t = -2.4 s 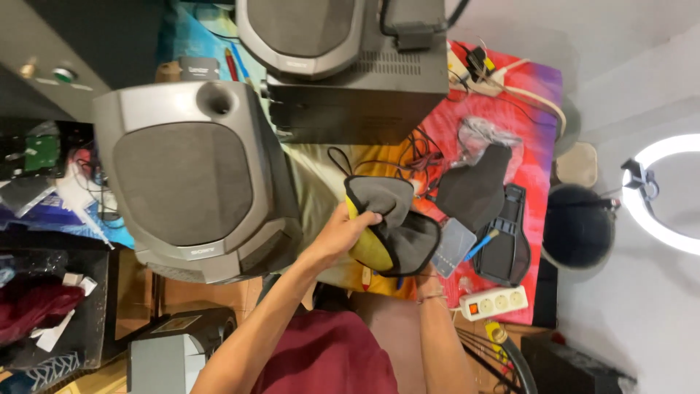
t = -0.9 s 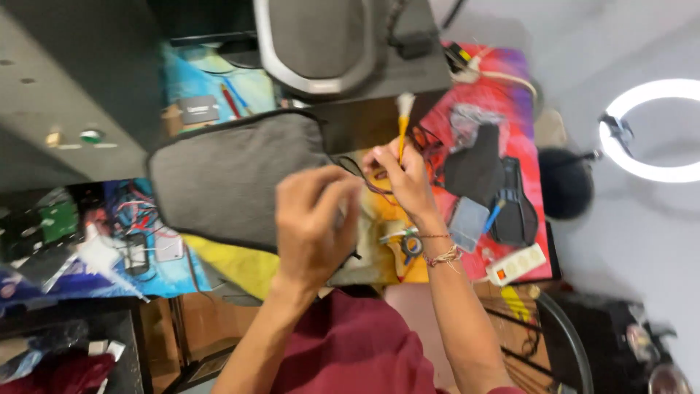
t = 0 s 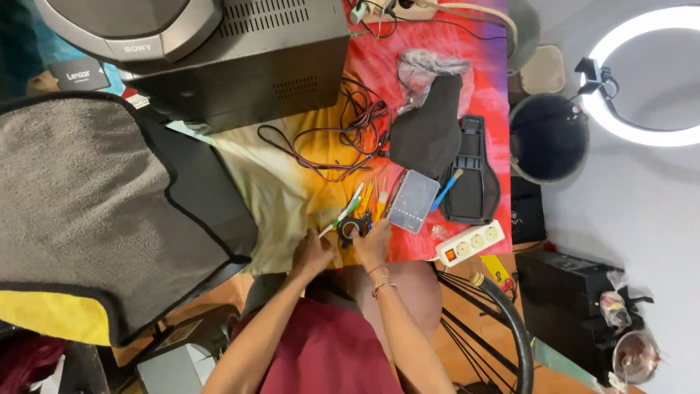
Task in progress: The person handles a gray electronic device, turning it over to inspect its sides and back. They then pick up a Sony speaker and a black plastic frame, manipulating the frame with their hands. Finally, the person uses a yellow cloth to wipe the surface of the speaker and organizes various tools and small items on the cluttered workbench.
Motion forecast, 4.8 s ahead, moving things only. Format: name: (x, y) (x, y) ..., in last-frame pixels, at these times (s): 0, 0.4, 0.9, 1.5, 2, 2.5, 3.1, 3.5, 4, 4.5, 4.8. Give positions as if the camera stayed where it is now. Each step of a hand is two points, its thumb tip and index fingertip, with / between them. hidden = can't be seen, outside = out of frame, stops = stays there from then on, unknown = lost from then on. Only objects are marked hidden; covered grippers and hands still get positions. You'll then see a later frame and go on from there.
small yellow-handled brush: (380, 208) (381, 203) (384, 212) (375, 204) (383, 178) (410, 167) (424, 179) (428, 181) (392, 172) (419, 185) (378, 231)
green and white toothbrush: (341, 217) (351, 211) (343, 204) (343, 195) (366, 175) (378, 190) (394, 188) (376, 182) (372, 172) (361, 167) (355, 179)
wide wooden paintbrush: hidden hidden (334, 204) (336, 202) (358, 183) (365, 196) (387, 195) (365, 186) (353, 182) (347, 174) (342, 182)
blue-handled pliers: hidden (360, 224) (360, 224) (366, 223) (374, 197) (393, 189) (410, 196) (408, 198) (376, 206) (373, 197) (366, 207)
black electrical tape roll: (350, 229) (362, 228) (351, 224) (351, 227) (364, 198) (389, 196) (389, 196) (389, 196) (389, 196) (393, 258) (389, 262)
left hand: (334, 246)/(321, 239) (343, 231)/(334, 230) (338, 232)/(332, 214) (347, 224)/(330, 208) (356, 198)/(354, 180) (358, 213)/(366, 194) (379, 217)/(381, 199) (370, 209)/(369, 195) (362, 205)/(357, 187) (371, 189)/(360, 185) (364, 206)/(352, 199)
right hand: (356, 231)/(375, 225) (365, 230)/(377, 225) (365, 229)/(376, 230) (366, 231)/(375, 229) (376, 199)/(386, 193) (395, 188)/(408, 187) (411, 195)/(424, 198) (406, 203)/(418, 201) (368, 195)/(381, 190) (388, 205)/(402, 209) (374, 258)/(380, 248)

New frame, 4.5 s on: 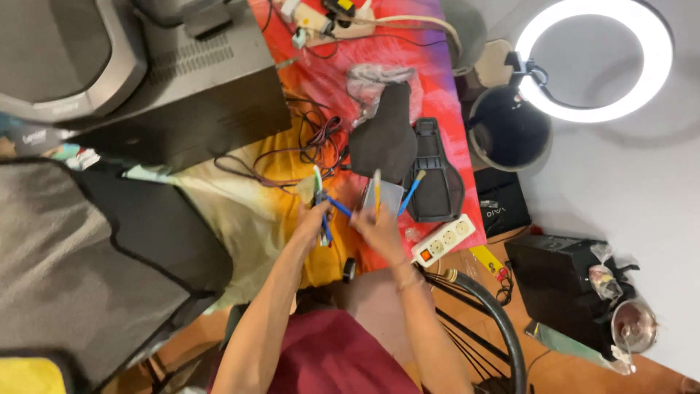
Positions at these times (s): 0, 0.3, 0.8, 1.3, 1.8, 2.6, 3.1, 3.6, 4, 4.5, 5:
small yellow-handled brush: (377, 194) (352, 243) (377, 254) (379, 257) (372, 278) (396, 309) (393, 222) (402, 178) (401, 174) (434, 142) (441, 149)
green and white toothbrush: (318, 184) (312, 197) (324, 222) (339, 238) (340, 263) (352, 272) (352, 187) (323, 178) (327, 182) (336, 139) (362, 105)
wide wooden paintbrush: (307, 193) (302, 202) (312, 226) (323, 244) (323, 268) (337, 275) (339, 199) (311, 186) (315, 189) (320, 145) (354, 107)
blue-handled pliers: (330, 212) (322, 223) (323, 248) (331, 267) (328, 291) (337, 297) (356, 231) (334, 219) (333, 225) (339, 184) (355, 144)
black electrical tape roll: (349, 269) (352, 274) (356, 279) (359, 282) (359, 281) (374, 293) (364, 207) (336, 200) (339, 207) (343, 165) (366, 124)
clear-lidded screwdriver case: (383, 205) (383, 205) (383, 205) (383, 205) (383, 205) (383, 205) (383, 205) (379, 203) (381, 203) (412, 181) (422, 186)
left hand: (332, 203)/(322, 201) (327, 221)/(315, 216) (331, 249)/(325, 240) (345, 267)/(339, 254) (334, 296)/(342, 279) (340, 297)/(348, 283) (362, 210)/(363, 208) (334, 199)/(328, 200) (338, 201)/(315, 202) (339, 162)/(336, 172) (367, 119)/(361, 121)
right hand: (350, 217)/(365, 218) (351, 270)/(355, 259) (362, 269)/(370, 270) (366, 271)/(372, 272) (348, 292)/(369, 285) (372, 305)/(379, 306) (362, 227)/(376, 218) (363, 199)/(396, 195) (362, 197)/(395, 190) (395, 171)/(423, 169) (407, 177)/(430, 179)

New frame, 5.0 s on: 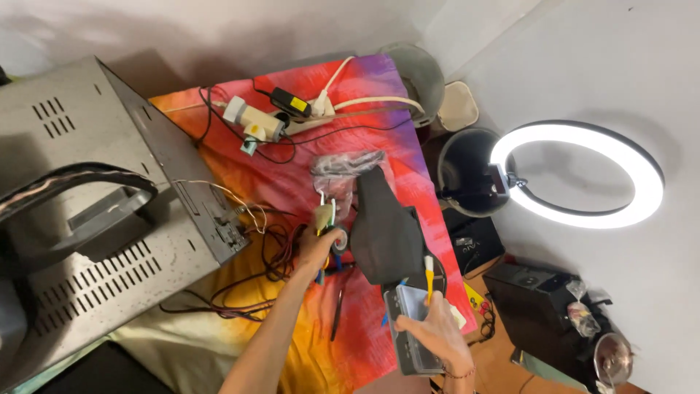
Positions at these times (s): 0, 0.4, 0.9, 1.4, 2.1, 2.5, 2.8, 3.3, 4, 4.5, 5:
small yellow-handled brush: (430, 280) (417, 281) (398, 270) (401, 286) (372, 337) (338, 327) (323, 339) (312, 343) (341, 302) (330, 300) (335, 326)
green and white toothbrush: (331, 214) (345, 210) (350, 218) (320, 270) (255, 370) outside outside outside (252, 378) outside outside
wide wooden paintbrush: (323, 219) (336, 212) (337, 220) (291, 282) outside outside outside outside (232, 392) outside outside
blue-handled pliers: (329, 262) (343, 252) (343, 266) (316, 335) outside outside outside outside outside outside outside
black electrical tape roll: (339, 238) (353, 232) (355, 242) (317, 310) outside outside outside outside outside outside outside
clear-lidded screwdriver case: (415, 328) (402, 330) (383, 316) (386, 336) (364, 389) (316, 377) outside outside stops
clear plastic bag: (342, 175) (344, 176) (343, 181) (314, 249) (295, 333) (262, 342) (264, 343) (260, 352) (303, 311) (292, 316) (283, 321)
yellow utility knife: hidden hidden hidden (302, 346) outside outside outside outside hidden hidden hidden
black curved speaker grille panel: (385, 232) (385, 232) (385, 232) (380, 246) (385, 281) stops
left hand: (339, 234)/(333, 231) (354, 228)/(345, 226) (355, 237)/(351, 242) (324, 303)/(322, 276) outside/(267, 391) outside outside outside outside/(247, 391) outside outside
right hand: (397, 326)/(421, 314) (386, 329)/(410, 315) (368, 314)/(391, 300) (366, 345)/(395, 315) (341, 392)/(364, 359) (292, 374)/(337, 339) outside/(325, 352) (276, 385)/(297, 360) (338, 335)/(352, 320) (325, 336)/(339, 319) (301, 346)/(318, 334)

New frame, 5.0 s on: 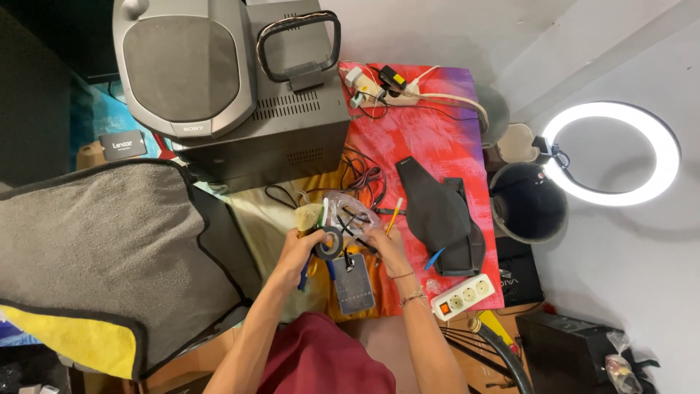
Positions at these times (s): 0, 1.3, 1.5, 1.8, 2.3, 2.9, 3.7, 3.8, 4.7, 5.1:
small yellow-handled brush: (392, 221) (403, 221) (406, 222) (398, 226) (386, 228) (398, 227) (394, 215) (404, 214) (409, 215) (407, 224)
green and white toothbrush: (325, 214) (343, 211) (349, 203) (349, 210) (349, 221) hidden hidden hidden hidden (331, 213)
wide wooden paintbrush: (308, 220) (351, 230) (358, 222) (352, 210) (339, 221) (322, 230) (331, 216) (328, 214) (313, 209) (318, 217)
blue-handled pliers: (317, 265) hidden hidden hidden (340, 261) hidden hidden hidden hidden (322, 254)
clear plastic bag: (350, 218) (357, 224) (351, 223) (349, 225) (345, 226) (346, 228) (356, 229) (355, 233) (350, 219) (354, 230)
left hand: (332, 236)/(321, 237) (359, 252)/(348, 232) (361, 241)/(352, 221) (367, 228)/(353, 223) (361, 228)/(349, 234) (328, 246)/(318, 230) (338, 230)/(335, 225) (335, 227)/(330, 224) (320, 227)/(314, 218) (332, 236)/(332, 228)
right hand: (364, 226)/(377, 226) (375, 235)/(392, 236) (378, 237)/(393, 239) (368, 243)/(385, 242) (357, 250)/(376, 245) (373, 244)/(388, 244) (376, 239)/(391, 240) (384, 234)/(397, 237) (386, 233)/(402, 237) (384, 235)/(394, 244)

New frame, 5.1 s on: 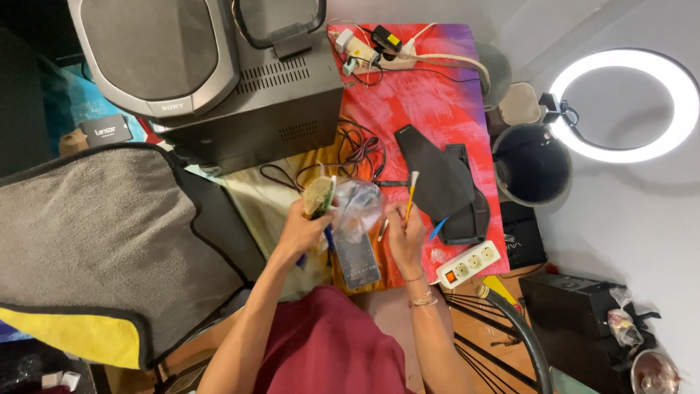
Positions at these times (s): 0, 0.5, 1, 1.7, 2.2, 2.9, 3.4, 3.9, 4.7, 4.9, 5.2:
small yellow-handled brush: (410, 199) (385, 207) (383, 216) (402, 215) (409, 218) (422, 238) (422, 235) (403, 227) hidden hidden hidden
green and white toothbrush: (331, 193) (355, 200) (352, 203) (368, 213) (393, 223) (409, 242) (404, 241) (409, 221) (412, 229) (413, 232) (415, 235)
wide wooden paintbrush: (317, 198) (339, 202) (330, 198) (326, 197) (338, 207) (375, 228) (381, 224) (338, 219) (403, 214) (410, 215) (383, 226)
blue-handled pliers: (325, 235) (357, 248) (365, 244) (387, 248) (390, 245) (416, 253) (424, 259) (401, 238) stops
yellow utility knife: hidden (351, 249) (363, 231) (368, 228) (327, 271) stops
left hand: (334, 216)/(333, 208) (370, 221)/(370, 204) (350, 183)/(364, 184) (344, 192)/(347, 184) (357, 223)/(358, 208) (384, 243)/(384, 231) (393, 236)/(393, 227) (350, 247)/(336, 215) (343, 255)/(325, 224) (331, 238)/(328, 220) (337, 222)/(337, 217)
right hand: (388, 212)/(398, 220) (370, 223)/(374, 231) (352, 237)/(373, 234) (372, 236)/(387, 231) (378, 230)/(391, 228) (405, 244)/(401, 244) (412, 241)/(405, 236) (390, 228)/(405, 220) (400, 225)/(409, 217) (407, 225)/(410, 221) (373, 230)/(384, 221)

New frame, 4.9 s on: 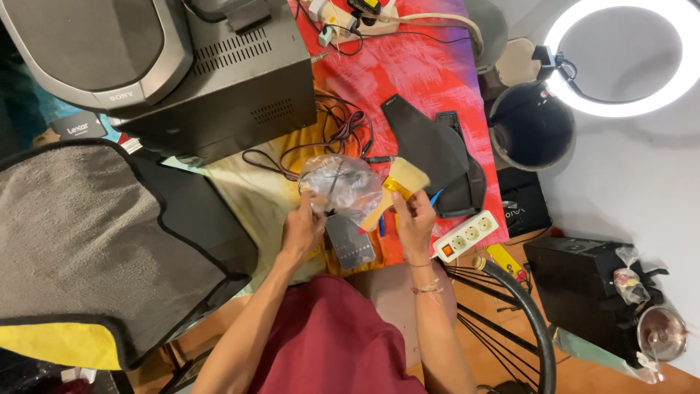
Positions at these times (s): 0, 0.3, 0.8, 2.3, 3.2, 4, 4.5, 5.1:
wide wooden paintbrush: (398, 187) (370, 201) (354, 203) (316, 162) hidden hidden hidden hidden
clear plastic bag: (341, 187) (337, 183) (336, 175) (328, 173) (325, 174) (323, 175) (327, 198) (331, 196)
yellow utility knife: (308, 252) (308, 252) (308, 252) (308, 252) (308, 252) (308, 252) (300, 260) (361, 236)
left hand: (320, 217)/(314, 198) (324, 200)/(323, 195) (313, 183)/(319, 175) (307, 163)/(308, 151) (315, 184)/(312, 171) (314, 194)/(311, 182) (304, 239)/(302, 229) (313, 231)/(310, 213)
right hand: (396, 197)/(399, 193) (360, 205)/(371, 196) (339, 202)/(344, 196) (360, 185)/(354, 172) (371, 184)/(373, 180) (339, 208)/(337, 183) (314, 265)/(304, 252) (370, 229)/(379, 226)

